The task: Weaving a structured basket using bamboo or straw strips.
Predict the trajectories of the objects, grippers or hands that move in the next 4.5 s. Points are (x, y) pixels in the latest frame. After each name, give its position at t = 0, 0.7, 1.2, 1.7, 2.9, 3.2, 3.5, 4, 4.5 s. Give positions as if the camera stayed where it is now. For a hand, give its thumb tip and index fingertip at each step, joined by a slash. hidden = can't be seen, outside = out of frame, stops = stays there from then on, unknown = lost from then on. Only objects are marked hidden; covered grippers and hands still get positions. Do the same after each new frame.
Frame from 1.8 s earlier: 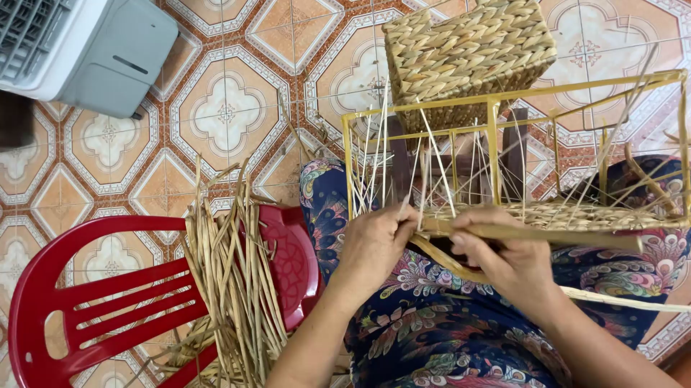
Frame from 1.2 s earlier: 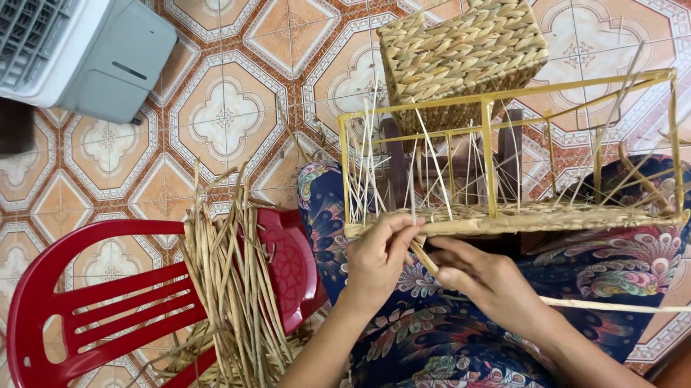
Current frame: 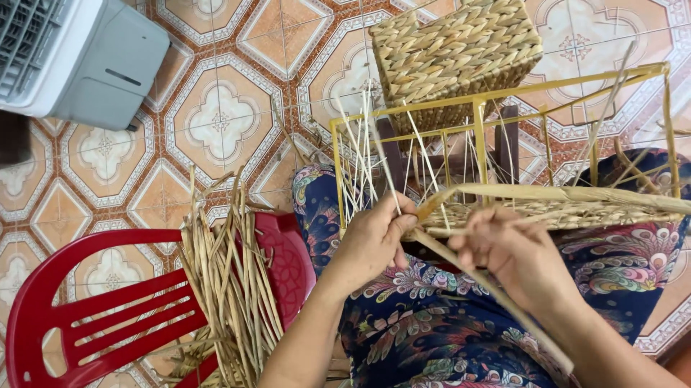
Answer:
yellow wire basket frame with partial weaving: (497, 164) (489, 163) (490, 165) (492, 167) (492, 169) (493, 172) (474, 172) (480, 166) (472, 160)
long straw strand: (551, 194) (627, 283) (629, 263) (601, 280) (679, 256) (592, 197) (676, 176) (683, 168) (668, 151)
short straw strand: (497, 296) (497, 277) (519, 228) (447, 173) (509, 280) (470, 249) (482, 288) (485, 282) (481, 272)
left hand: (412, 219)/(413, 217) (428, 247)/(422, 227) (444, 236)/(444, 230) (428, 220)/(428, 219) (461, 240)/(465, 219) (453, 225)/(451, 215) (446, 223)/(446, 219) (451, 218)/(449, 213) (446, 210)/(445, 205)
right hand: (480, 229)/(472, 223) (478, 232)/(497, 226) (483, 240)/(467, 216) (460, 237)/(459, 230) (518, 249)/(516, 222) (484, 276)/(484, 252) (684, 288)/(688, 271) outside unknown

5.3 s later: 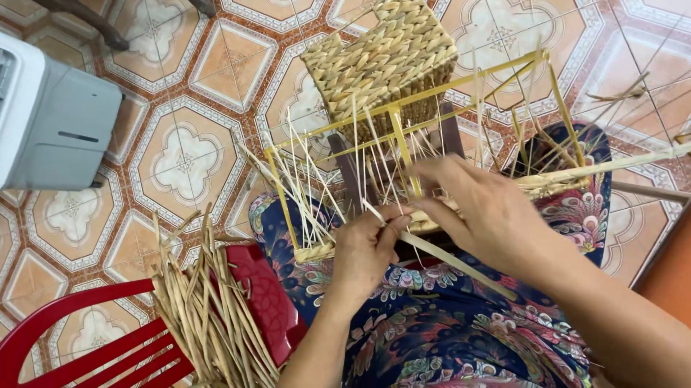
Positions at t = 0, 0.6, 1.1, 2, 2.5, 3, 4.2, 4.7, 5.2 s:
yellow wire basket frame with partial weaving: (426, 167) (425, 168) (424, 164) (428, 167) (427, 167) (424, 165) (422, 175) (417, 168) (412, 171)
long straw strand: (561, 176) (595, 246) (563, 230) (492, 275) (484, 273) (490, 279) (519, 95) (564, 115) (563, 220)
short straw strand: (459, 264) (458, 264) (427, 209) (438, 175) (458, 201) (464, 232) (464, 248) (465, 239) (468, 239)
thin white bamboo stick: (405, 221) (405, 222) (403, 223) (424, 255) (423, 256) hidden (430, 265) (431, 266) (438, 265)
left hand: (404, 221)/(408, 211) (406, 218)/(411, 209) (410, 223)/(406, 216) (414, 214)/(408, 215) (401, 224)/(389, 200) (415, 238)/(414, 219) (429, 221)/(426, 217) (436, 209)/(435, 211) (445, 221)/(454, 213)
right hand: (419, 202)/(417, 176) (472, 242)/(476, 227) (441, 202)/(441, 187) (449, 222)/(437, 199) (454, 214)/(469, 175) (475, 241)/(478, 234) (461, 214)/(449, 198) (463, 215)/(458, 183) (585, 221)/(571, 220)

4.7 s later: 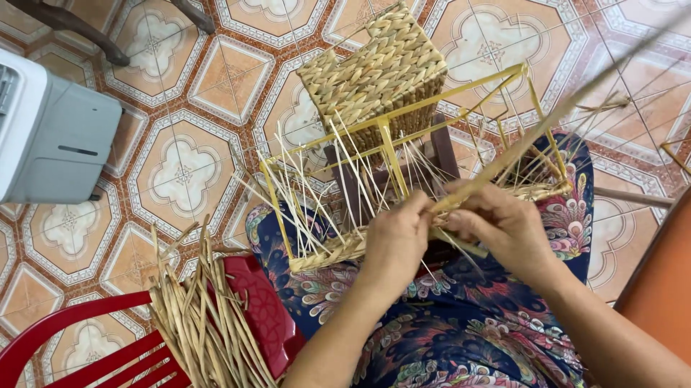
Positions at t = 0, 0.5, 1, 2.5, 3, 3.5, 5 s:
yellow wire basket frame with partial weaving: (412, 175) (409, 177) (411, 176) (397, 184) stops
long straw strand: (551, 121) (553, 222) (572, 221) hidden hidden (499, 232) (546, 260)
long straw strand: hidden hidden hidden hidden (192, 317) (188, 302) hidden
left hand: (431, 213)/(429, 215) (439, 224)/(447, 217) (445, 236)/(448, 224) (196, 310)/(187, 300) (223, 328)/(211, 331) (193, 331)/(202, 325) (417, 267)/(423, 254)
right hand: (457, 218)/(451, 188) (575, 224)/(561, 223) (475, 246)/(473, 226) unknown

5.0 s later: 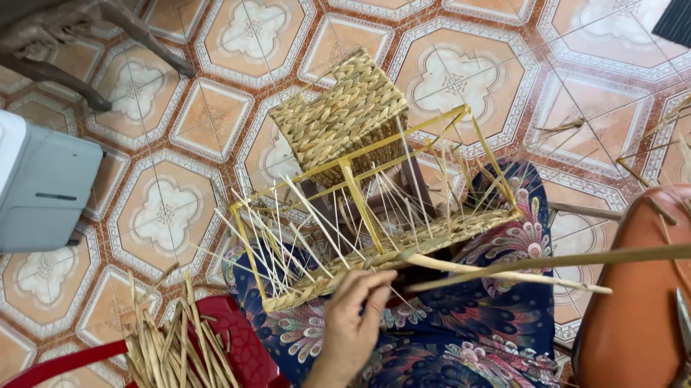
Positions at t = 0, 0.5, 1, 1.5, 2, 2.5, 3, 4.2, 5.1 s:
long straw strand: (507, 275) (496, 274) (572, 295) (568, 299) (440, 279) (594, 327) (477, 285) (555, 168) (483, 320)
long straw strand: hidden (642, 254) (573, 260) (569, 239) (543, 257) (541, 167) (548, 199) (457, 248) (553, 217)
left hand: (392, 290)/(397, 276) (424, 256)/(420, 238) (419, 265)/(416, 261) (422, 266)/(418, 265) (415, 246)/(408, 240) (420, 251)/(416, 248) (432, 243)/(433, 247) (441, 247)/(436, 241) (435, 251)/(433, 242)

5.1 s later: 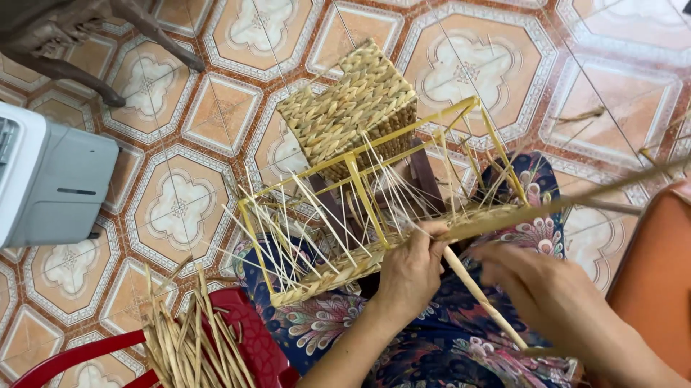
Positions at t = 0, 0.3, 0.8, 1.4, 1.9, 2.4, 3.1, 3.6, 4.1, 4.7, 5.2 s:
yellow wire basket frame with partial weaving: (380, 205) (382, 206) (379, 201) (379, 198) (380, 201) (381, 202) (375, 196) (372, 193) stops
long straw strand: (491, 307) (479, 300) (484, 314) (484, 304) (492, 300) (436, 151) (604, 223) (566, 199) (567, 188) stops
long straw strand: (567, 202) (557, 240) (581, 193) (592, 225) (608, 241) (630, 321) (613, 320) (566, 279) (578, 274) (584, 277) (585, 275)
left hand: (443, 237)/(440, 228) (439, 242)/(438, 232) (447, 222)/(450, 221) (463, 237)/(455, 219) (470, 234)/(468, 226) (449, 220)/(450, 218) (479, 225)/(475, 209) (468, 198)/(465, 194) (463, 190)/(460, 189) stops
right hand: (487, 290)/(471, 267) (471, 239)/(465, 226) (485, 233)/(472, 215) (487, 224)/(493, 217) (514, 252)/(504, 258) (484, 229)/(477, 219) (492, 209)/(514, 206) (611, 341)/(593, 301) unknown

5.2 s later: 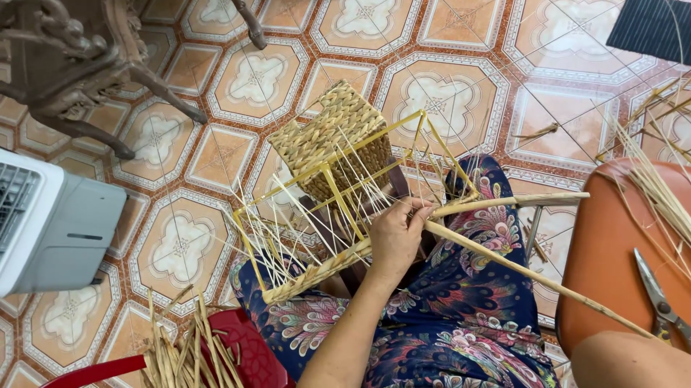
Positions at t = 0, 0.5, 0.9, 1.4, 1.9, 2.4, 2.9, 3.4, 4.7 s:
long straw strand: (511, 200) (508, 198) (510, 204) (563, 218) (536, 242) (489, 239) (448, 237) (471, 252) (453, 184)
long straw strand: (534, 276) (539, 277) (455, 241) (582, 232) (568, 272) (552, 185) (519, 126) (554, 202) (564, 235)
left hand: (429, 208)/(428, 206) (428, 206)/(428, 204) (426, 210)/(425, 206) (441, 227)/(435, 219) (437, 224)/(440, 219) (430, 222)/(428, 221) (428, 213)/(426, 211) (428, 223)/(431, 217) (443, 214)/(441, 216)

